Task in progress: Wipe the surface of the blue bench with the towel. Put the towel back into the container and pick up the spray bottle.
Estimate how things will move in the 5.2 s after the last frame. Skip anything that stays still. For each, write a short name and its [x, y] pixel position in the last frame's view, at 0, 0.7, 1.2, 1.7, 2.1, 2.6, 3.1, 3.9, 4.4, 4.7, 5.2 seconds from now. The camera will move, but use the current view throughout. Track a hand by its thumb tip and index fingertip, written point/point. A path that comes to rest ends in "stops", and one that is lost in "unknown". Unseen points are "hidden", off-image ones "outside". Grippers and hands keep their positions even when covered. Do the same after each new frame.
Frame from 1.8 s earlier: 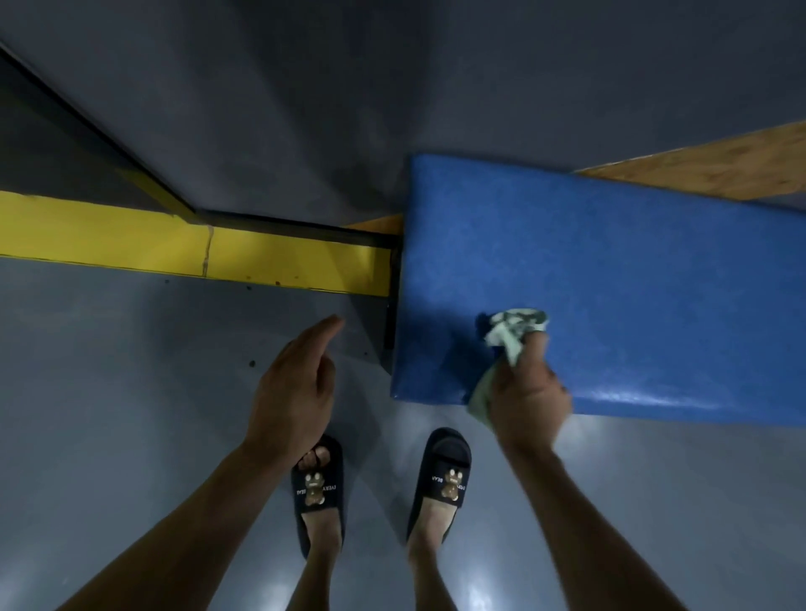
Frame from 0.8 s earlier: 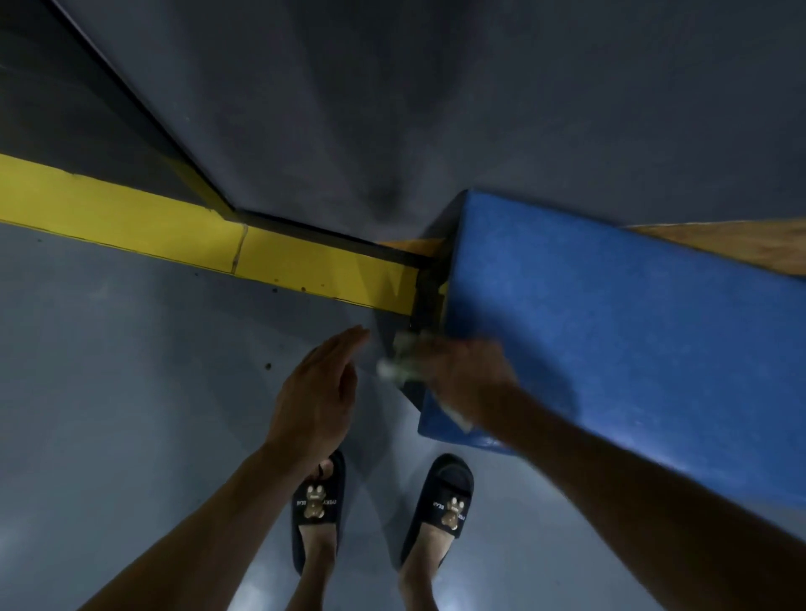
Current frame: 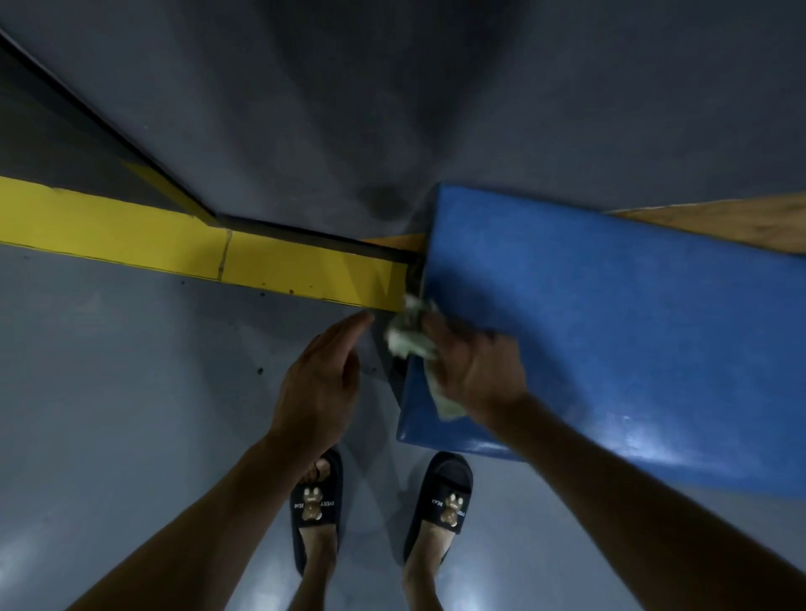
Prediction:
light green towel: [416, 343] [486, 387] [710, 443] outside outside outside outside hidden hidden hidden hidden
left hand: [352, 348]/[364, 309] [440, 362]/[461, 327] [527, 393]/[549, 368] [681, 426]/[700, 404] [802, 453]/[804, 430] outside outside outside unknown
right hand: [433, 346]/[425, 320] [481, 413]/[489, 378] [676, 460]/[703, 426] outside outside outside outside outside unknown

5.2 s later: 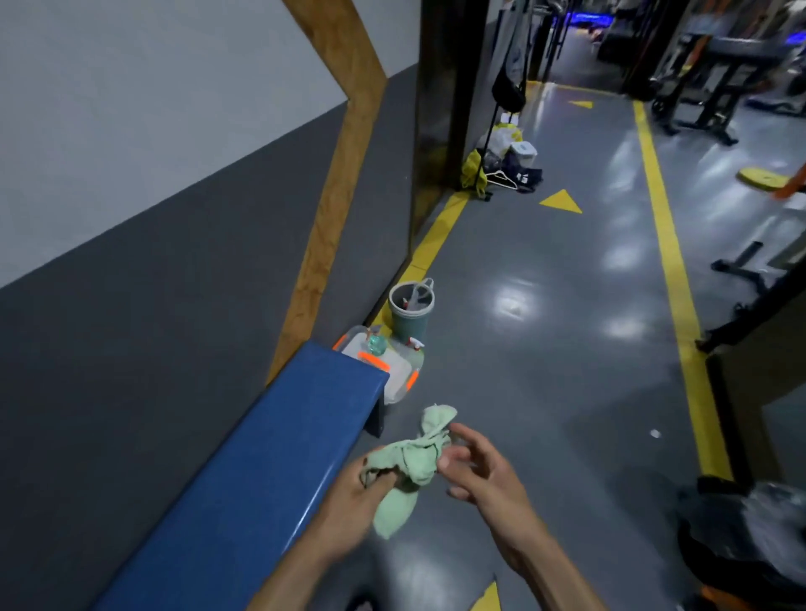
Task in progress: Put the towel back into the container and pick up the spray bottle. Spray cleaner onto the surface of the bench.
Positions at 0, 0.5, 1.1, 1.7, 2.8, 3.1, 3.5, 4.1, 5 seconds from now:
light green towel: [411, 464] [406, 352] [415, 320] [403, 361] [390, 366] stops
clear teal spray bottle with grey trigger: [375, 340] [375, 340] [375, 340] [375, 340] [375, 341] [380, 338] [384, 313] [378, 262] [334, 273]
left hand: [396, 474]/[409, 453] [399, 307]/[403, 319] [410, 286]/[408, 292] [392, 339]/[394, 335] [391, 337]/[393, 335] [383, 331]/[381, 327] [373, 295]/[371, 293] [359, 226]/[358, 227] [269, 203]/[275, 225]
right hand: [440, 469]/[443, 432] [415, 323]/[425, 319] [411, 291]/[412, 290] [400, 348]/[406, 348] [377, 332]/[374, 328] [380, 325]/[379, 324] [382, 301]/[379, 297] [375, 241]/[365, 237] [307, 250]/[314, 244]

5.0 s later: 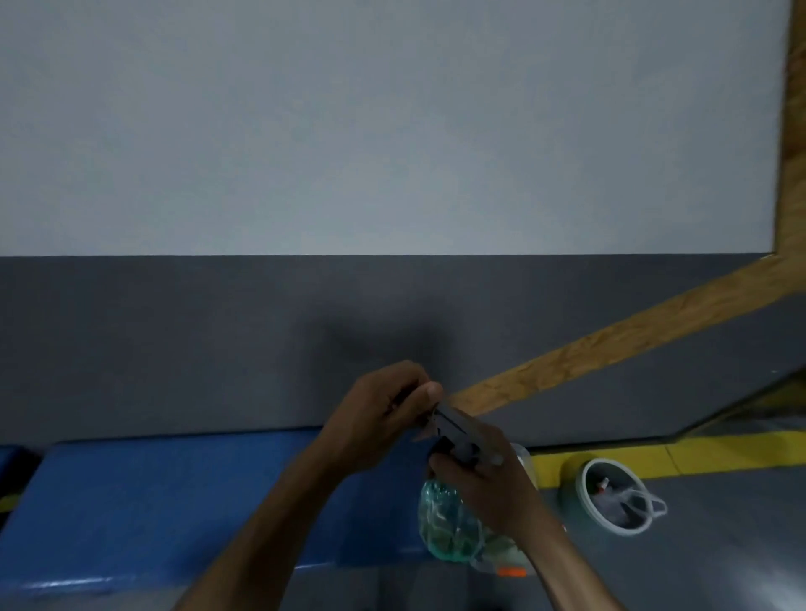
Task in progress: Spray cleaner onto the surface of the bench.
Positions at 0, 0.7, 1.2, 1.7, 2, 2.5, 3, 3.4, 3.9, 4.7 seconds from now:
clear teal spray bottle with grey trigger: [452, 501] [520, 581] outside outside [500, 600] [427, 555] outside [267, 593] [201, 542] [40, 527]
left hand: [438, 382]/[423, 407] [379, 481]/[393, 503] [398, 535]/[410, 552] [385, 549]/[401, 565] [358, 562]/[378, 577] [268, 582]/[290, 594] outside outside outside outside
right hand: [438, 457]/[448, 464] [497, 535]/[487, 517] [507, 579]/[506, 570] [506, 573]/[506, 568] [464, 567]/[460, 555] [399, 522]/[397, 510] [310, 583]/[303, 566] [240, 566]/[237, 550] [175, 526]/[171, 519] [20, 505]/[17, 503]

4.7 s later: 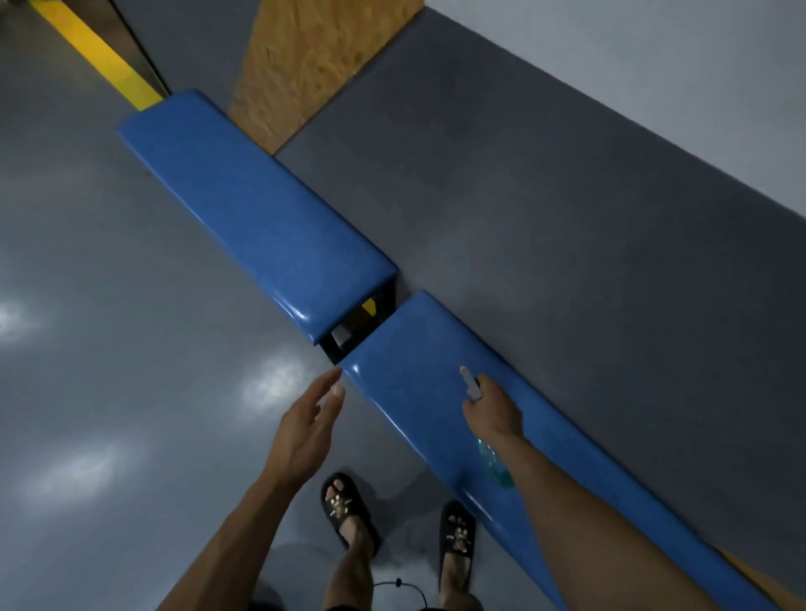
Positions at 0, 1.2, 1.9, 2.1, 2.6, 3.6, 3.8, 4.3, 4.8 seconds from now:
clear teal spray bottle with grey trigger: [489, 446] [378, 318] [279, 330] [283, 278] [250, 264] [215, 200] [179, 206] [170, 135] [122, 162]
left hand: [337, 387]/[341, 367] [209, 257]/[222, 268] [155, 191]/[167, 206] [129, 168]/[143, 182] [114, 143]/[128, 158] [98, 91]/[110, 102] [80, 90]/[90, 98] [34, 64]/[44, 74] [14, 45]/[24, 54]
right hand: [473, 401]/[474, 400] [368, 284]/[371, 281] [276, 299]/[290, 289] [281, 247]/[292, 240] [248, 239]/[254, 235] [212, 182]/[218, 179] [177, 191]/[183, 186] [174, 111]/[183, 110] [122, 145]/[137, 145]

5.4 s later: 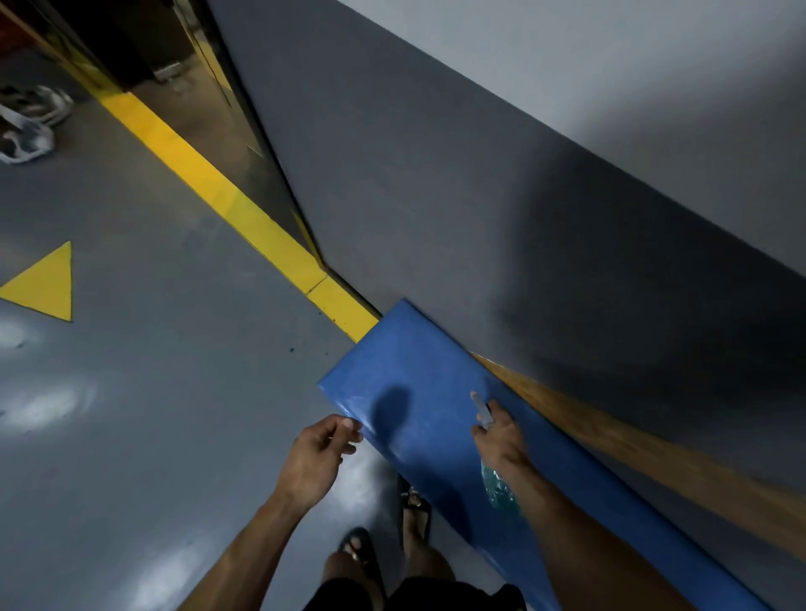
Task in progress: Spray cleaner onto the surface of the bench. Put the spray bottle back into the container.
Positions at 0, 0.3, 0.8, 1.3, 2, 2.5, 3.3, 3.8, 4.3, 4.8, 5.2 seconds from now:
clear teal spray bottle with grey trigger: [495, 474] [454, 525] [380, 452] [336, 493] outside hidden hidden hidden hidden hidden outside
left hand: [347, 420]/[361, 431] [323, 399]/[336, 410] [249, 365]/[259, 375] [252, 353]/[262, 365] outside unknown
right hand: [477, 428]/[479, 420] [427, 480]/[431, 457] [372, 406]/[376, 396] [328, 438]/[334, 418] outside unknown

